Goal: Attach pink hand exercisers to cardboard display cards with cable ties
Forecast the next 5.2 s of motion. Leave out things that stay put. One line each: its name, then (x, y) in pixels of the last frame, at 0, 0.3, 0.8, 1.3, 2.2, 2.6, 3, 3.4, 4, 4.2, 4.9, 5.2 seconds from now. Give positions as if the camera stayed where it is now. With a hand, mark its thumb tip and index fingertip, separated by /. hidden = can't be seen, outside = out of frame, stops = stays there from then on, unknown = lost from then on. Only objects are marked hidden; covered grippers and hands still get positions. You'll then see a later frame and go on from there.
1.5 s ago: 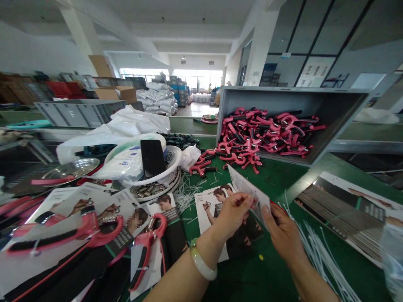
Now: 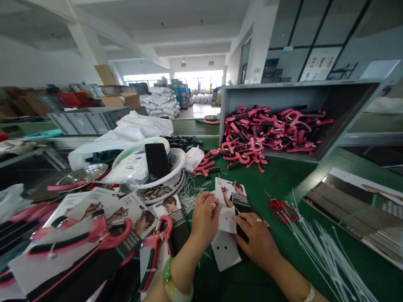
printed cardboard display card: (233, 208) (232, 209) (227, 206) (235, 211) (231, 216) (233, 215) stops
pink hand exerciser: (205, 169) (205, 169) (205, 169) (234, 179) (233, 206) stops
white cable tie: (220, 207) hidden hidden hidden hidden hidden hidden hidden hidden hidden hidden (237, 201)
left hand: (218, 205)/(221, 206) (221, 217)/(218, 207) (224, 227)/(221, 207) (227, 229)/(225, 212) (226, 210)/(223, 198) (232, 193)/(231, 192) (232, 190)/(232, 189) (233, 201)/(236, 201) stops
right hand: (237, 231)/(233, 216) (243, 217)/(241, 207) (209, 172)/(209, 167) (236, 177)/(238, 176) (244, 216)/(238, 210) (240, 211)/(236, 211) (237, 208)/(234, 210) (235, 204)/(235, 208) (234, 203)/(235, 209) stops

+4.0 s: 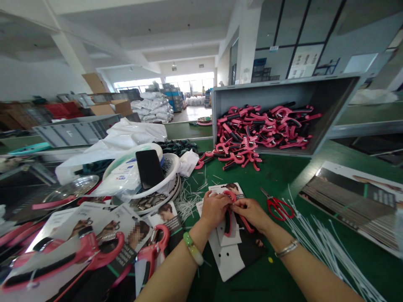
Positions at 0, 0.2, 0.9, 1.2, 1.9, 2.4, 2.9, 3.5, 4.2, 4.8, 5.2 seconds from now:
printed cardboard display card: (232, 218) (232, 218) (232, 218) (232, 218) (231, 218) (232, 219) (234, 224) (231, 225) (234, 227) stops
pink hand exerciser: (232, 209) (232, 209) (232, 209) (233, 209) (232, 210) (233, 211) (235, 217) (229, 215) (232, 219) stops
left hand: (228, 203)/(234, 203) (229, 203)/(234, 203) (229, 202)/(234, 203) (229, 203)/(233, 204) (229, 205)/(234, 201) (231, 200)/(235, 202) (230, 204)/(231, 203) (223, 207)/(224, 205) (233, 213)/(226, 208) (232, 214)/(229, 212) (230, 213)/(226, 211)
right hand: (230, 205)/(232, 212) (231, 206)/(233, 212) (230, 207)/(234, 213) (230, 207)/(235, 213) (230, 205)/(235, 210) (231, 204)/(230, 203) (229, 205)/(224, 203) (228, 207)/(225, 210) (237, 222)/(236, 229) (236, 222)/(236, 227) (238, 219)/(239, 226)

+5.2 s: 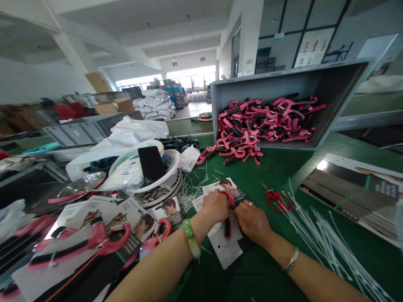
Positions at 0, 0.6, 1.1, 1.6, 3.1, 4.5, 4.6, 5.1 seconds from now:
printed cardboard display card: (234, 218) (233, 220) (230, 220) (227, 214) (226, 211) (230, 210) (230, 210) (232, 213)
pink hand exerciser: (230, 209) (231, 212) (228, 212) (224, 207) (221, 206) (225, 207) (224, 207) (228, 209)
white cable tie: hidden hidden (213, 226) (216, 219) (217, 218) (219, 220) stops
left hand: (228, 205)/(225, 204) (228, 203)/(227, 197) (209, 228)/(209, 232) (210, 220)/(215, 218) (215, 219)/(219, 218) (218, 220)/(214, 214) (217, 218)/(213, 212) (217, 220)/(212, 219)
right hand: (236, 211)/(237, 217) (241, 219)/(235, 220) (233, 227)/(234, 229) (220, 217)/(220, 220) (220, 220)/(220, 223) (225, 227)/(224, 233) (226, 227)/(223, 232) (227, 224)/(225, 229)

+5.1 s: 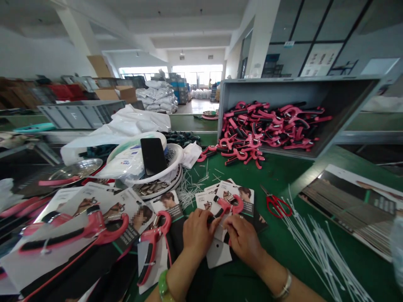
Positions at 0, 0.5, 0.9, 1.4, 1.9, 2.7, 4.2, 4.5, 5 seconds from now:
printed cardboard display card: (233, 214) (232, 215) (233, 217) (232, 216) (232, 216) (233, 215) (235, 217) (235, 217) (237, 223)
white cable tie: (221, 221) (221, 229) (222, 224) (223, 219) (225, 215) (226, 213) (225, 226) (225, 226) hidden
red-handled scissors: (277, 205) (277, 205) (273, 201) (271, 207) (252, 219) (248, 215) (245, 224) (245, 222) (287, 208)
left hand: (217, 219)/(212, 218) (217, 220)/(211, 218) (216, 220)/(214, 217) (228, 224)/(229, 222) (227, 217)/(228, 222) (229, 216)/(229, 223) (220, 220)/(218, 218) (220, 220)/(219, 217) (223, 224)/(220, 217)
right hand: (228, 224)/(225, 229) (227, 236)/(222, 239) (270, 206)/(272, 205) (267, 210)/(265, 201) (262, 221)/(248, 215) (257, 216)/(247, 213) (244, 245)/(239, 226) (241, 235)/(239, 225) (275, 216)/(277, 212)

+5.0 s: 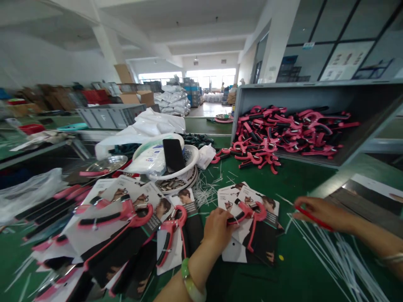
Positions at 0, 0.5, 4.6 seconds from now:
printed cardboard display card: (253, 225) (144, 229) hidden
pink hand exerciser: (248, 218) (137, 216) hidden
left hand: (239, 224)/(236, 218) (111, 236)/(109, 227) outside
right hand: (294, 222)/(295, 218) (286, 226)/(281, 219) unknown

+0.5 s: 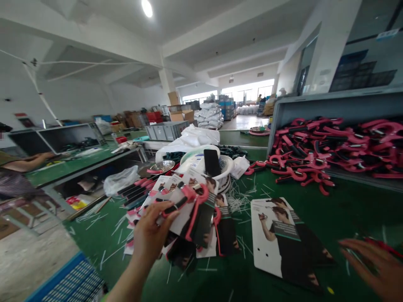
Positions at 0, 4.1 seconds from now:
left hand: (177, 209)/(174, 204) outside/(62, 286)

